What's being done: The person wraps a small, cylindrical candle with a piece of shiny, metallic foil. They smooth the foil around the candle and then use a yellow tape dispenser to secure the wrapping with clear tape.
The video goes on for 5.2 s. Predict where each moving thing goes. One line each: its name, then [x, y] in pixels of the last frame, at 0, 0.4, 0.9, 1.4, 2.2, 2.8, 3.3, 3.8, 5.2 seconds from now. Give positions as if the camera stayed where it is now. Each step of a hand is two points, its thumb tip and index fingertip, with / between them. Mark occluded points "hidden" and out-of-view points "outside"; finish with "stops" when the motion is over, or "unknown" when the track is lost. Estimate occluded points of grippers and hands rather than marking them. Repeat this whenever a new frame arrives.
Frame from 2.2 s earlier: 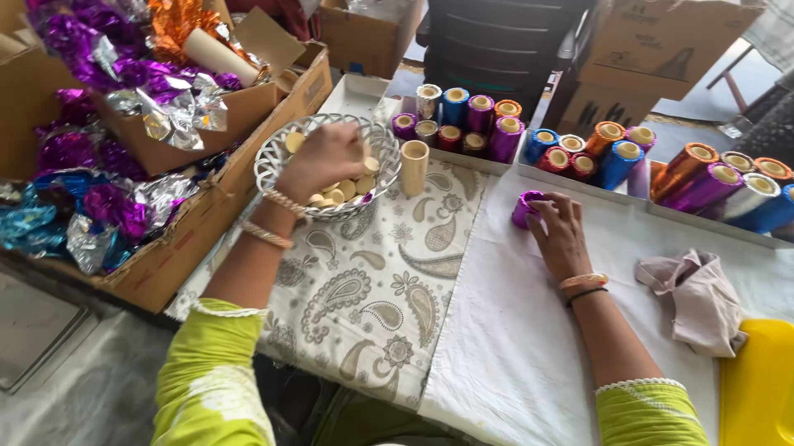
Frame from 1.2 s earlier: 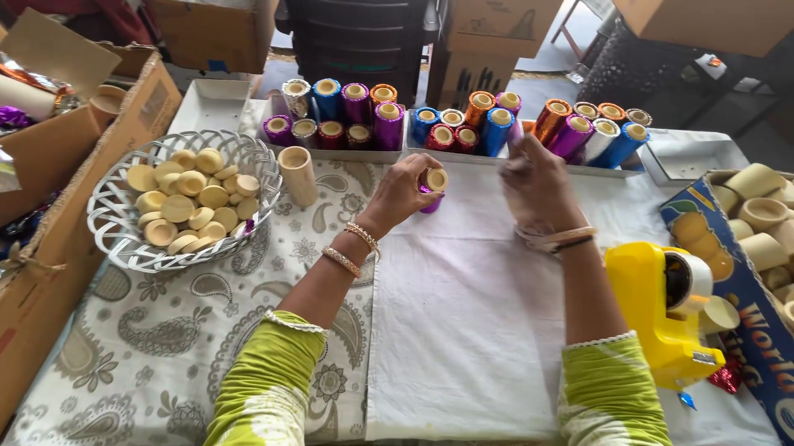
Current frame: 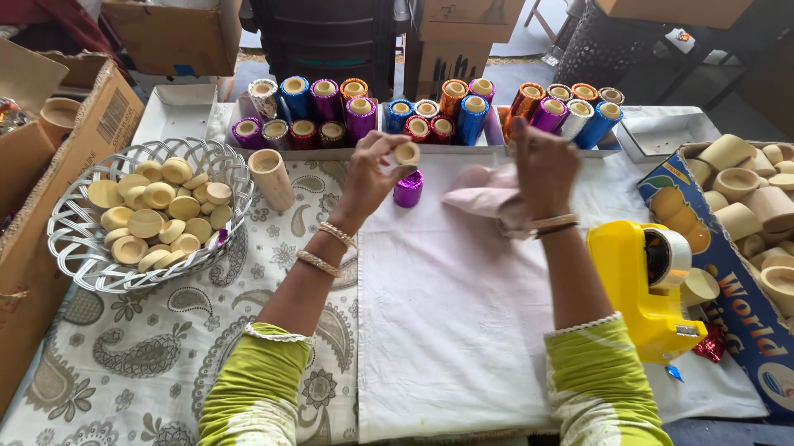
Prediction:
short purple foil-wrapped cylinder: [408, 190] [408, 190] [411, 193] [413, 194] [412, 181] [383, 125] [231, 74] hidden [244, 116]
small round wooden cap: [406, 154] [412, 171] hidden hidden [413, 174] [390, 116] [234, 66] hidden [243, 112]
pale pink cloth rag: [494, 198] [555, 203] stops
left hand: [419, 168]/[412, 138] [416, 187]/[416, 158] [410, 179]/[413, 172] [400, 182]/[416, 157] [423, 196]/[406, 149] [400, 139]/[378, 92] [240, 91]/[221, 57] [246, 96]/[244, 70] [378, 143]/[375, 126]
right hand: [517, 122]/[521, 153] [477, 153]/[478, 149] [423, 188]/[418, 181] [426, 191]/[417, 179] [439, 184]/[440, 165] [443, 188]/[440, 167] [443, 186]/[442, 169] [442, 190]/[443, 173] [483, 181]/[480, 172]

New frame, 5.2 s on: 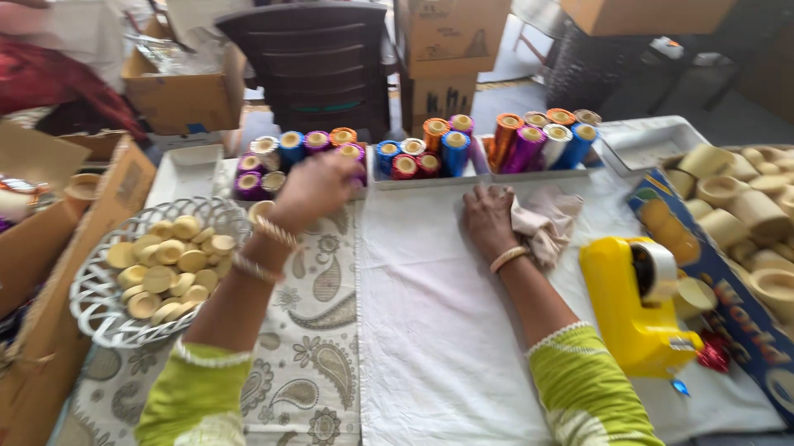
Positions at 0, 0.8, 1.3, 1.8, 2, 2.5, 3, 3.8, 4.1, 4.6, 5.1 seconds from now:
pale pink cloth rag: [546, 223] [546, 223] [546, 223] [546, 223] [530, 240] [348, 243] [379, 252] [349, 271] [340, 266] [495, 228] [518, 262]
plain beige cylindrical tube: [262, 216] [262, 216] [262, 216] [321, 230] [346, 235] [377, 243] [413, 252] [404, 254] [385, 293] [364, 222] [367, 237]
left hand: [359, 187]/[356, 171] [400, 265]/[387, 225] [349, 262]/[339, 247] [298, 231]/[303, 222] [317, 222]/[330, 211] [394, 200]/[389, 185] [413, 250]/[385, 207] [409, 269]/[395, 194] [401, 282]/[420, 231] [385, 239]/[362, 187] [380, 231]/[364, 191]
right hand: [467, 210]/[464, 202] [571, 166]/[581, 157] [660, 197]/[671, 176] [559, 220]/[568, 193] [534, 237]/[535, 221] [395, 226]/[389, 187] [410, 219]/[407, 216] [402, 242]/[400, 237] [406, 264]/[404, 259] [582, 146]/[592, 155] [512, 235]/[511, 208]

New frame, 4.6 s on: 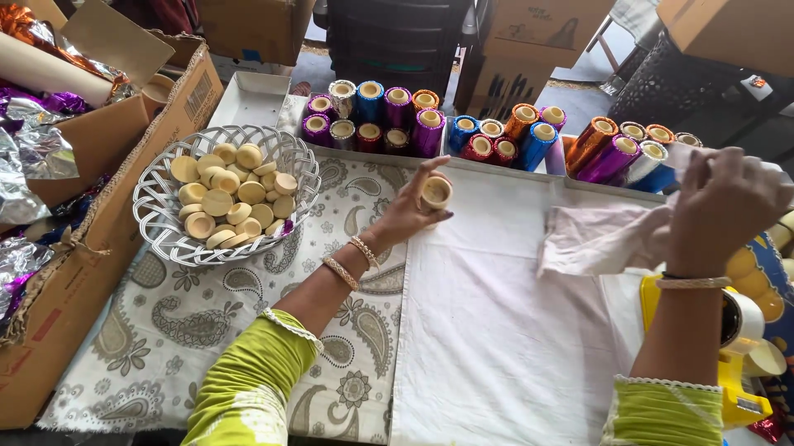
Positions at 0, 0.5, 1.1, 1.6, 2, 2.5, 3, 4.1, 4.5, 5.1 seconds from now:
pale pink cloth rag: [608, 238] [597, 282] [581, 280] [512, 311] stops
plain beige cylindrical tube: [434, 195] [442, 211] [405, 216] stops
crumpled orange foil piece: outside outside outside outside outside outside outside [175, 90] [162, 148] outside
left hand: [456, 217]/[448, 158] [458, 208]/[458, 162] outside outside outside outside outside [41, 99]/[40, 57] [125, 166]/[131, 138] outside
right hand: [700, 174]/[707, 186] [573, 247]/[579, 219] [578, 236]/[580, 216] [525, 238]/[524, 216] [446, 279]/[438, 249] [413, 283]/[404, 255] [272, 201]/[265, 182] [199, 90]/[187, 78] [184, 151]/[170, 124] [258, 190]/[247, 180]

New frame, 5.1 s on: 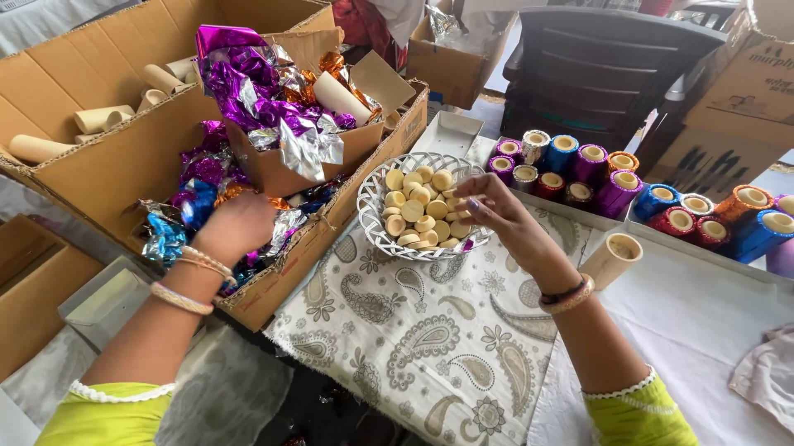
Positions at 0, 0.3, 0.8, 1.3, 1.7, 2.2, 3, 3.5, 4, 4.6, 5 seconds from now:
small cardboard box of foil scraps: [298, 134] [298, 134] [296, 125] [276, 145] [284, 144] [283, 141] [284, 148] stops
crumpled turquoise foil piece: [165, 238] [165, 238] [165, 238] [165, 238] [165, 238] [165, 238] [155, 341] [168, 245] [179, 240] [219, 263] [178, 246]
left hand: [262, 217]/[258, 219] [262, 218]/[268, 208] [265, 228]/[276, 204] [274, 230]/[285, 209] [249, 237]/[251, 228] [232, 220]/[234, 204] [152, 346]/[155, 323] [156, 272]/[162, 260] [236, 282]/[248, 277] [211, 256]/[210, 252] [269, 282]/[228, 308]
right hand: [472, 201]/[460, 191] [431, 206]/[426, 195] [317, 165]/[295, 126] [331, 155]/[300, 128] [317, 167]/[288, 152] [344, 169]/[309, 135] [393, 195]/[387, 184] [415, 186]/[408, 178] [421, 188]/[416, 179] [420, 193]/[414, 187] [420, 195]/[415, 188]

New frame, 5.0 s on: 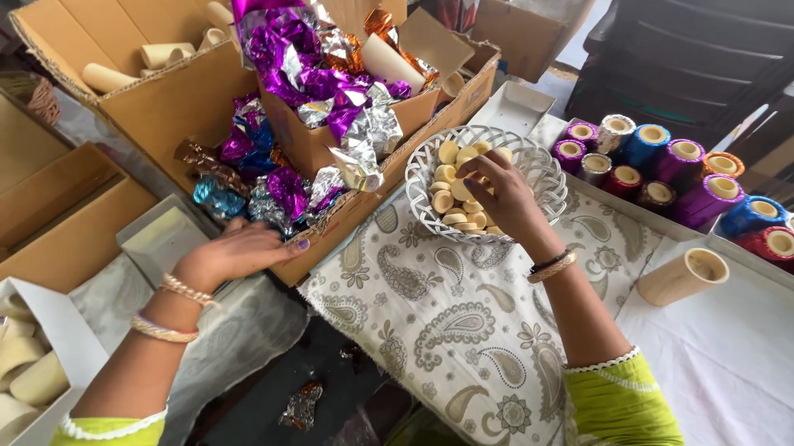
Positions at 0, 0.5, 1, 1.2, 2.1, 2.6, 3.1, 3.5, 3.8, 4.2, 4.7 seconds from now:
copper and silver foil sheet: hidden hidden [226, 161] [224, 145] [270, 195] [513, 253] [594, 272] [596, 281] [595, 284] [596, 270] [596, 267]
left hand: [301, 249]/[260, 268] [224, 183]/[220, 166] [213, 145]/[207, 136] [202, 115]/[189, 110] [246, 221]/[223, 163] [260, 240]/[250, 222] [244, 242]/[241, 237] [235, 234]/[237, 226] [239, 241]/[236, 235] [239, 236]/[224, 209] [241, 248]/[242, 243]
right hand: [467, 181]/[462, 172] [375, 232]/[369, 223] [258, 259]/[262, 244] [259, 247]/[271, 237] [295, 203]/[291, 165] [539, 250]/[538, 220] [648, 268]/[652, 239] [652, 259]/[665, 240] stops

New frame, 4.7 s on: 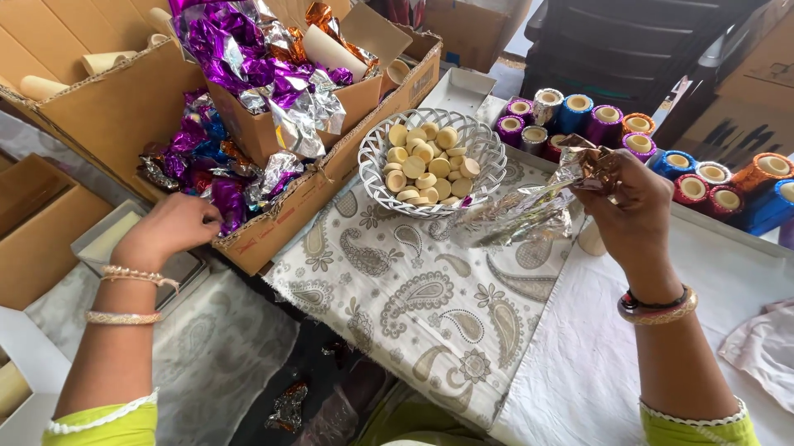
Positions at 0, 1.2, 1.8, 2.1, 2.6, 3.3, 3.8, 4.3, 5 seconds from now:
plain beige cylindrical tube: [592, 239] [592, 239] [592, 239] [592, 239] [592, 239] [592, 239] [592, 239] [641, 222] [647, 242]
copper and silver foil sheet: [533, 202] [555, 205] [649, 228] [702, 277] [683, 210] [618, 262] [609, 299] [590, 306] [636, 278]
left hand: [217, 223]/[218, 220] [215, 223]/[209, 224] [340, 183]/[338, 168] [672, 274]/[728, 204] [631, 156]/[629, 152] [555, 215]/[548, 193] [555, 263]/[564, 255] [542, 250]/[563, 259] [553, 264]/[573, 249]
right hand: [578, 185]/[584, 168] [569, 188]/[577, 164] [652, 227]/[649, 199] [677, 250]/[695, 220] [749, 225]/[741, 214] [713, 223]/[712, 220] [678, 240]/[681, 232] [616, 232]/[631, 210] [614, 254]/[644, 236]

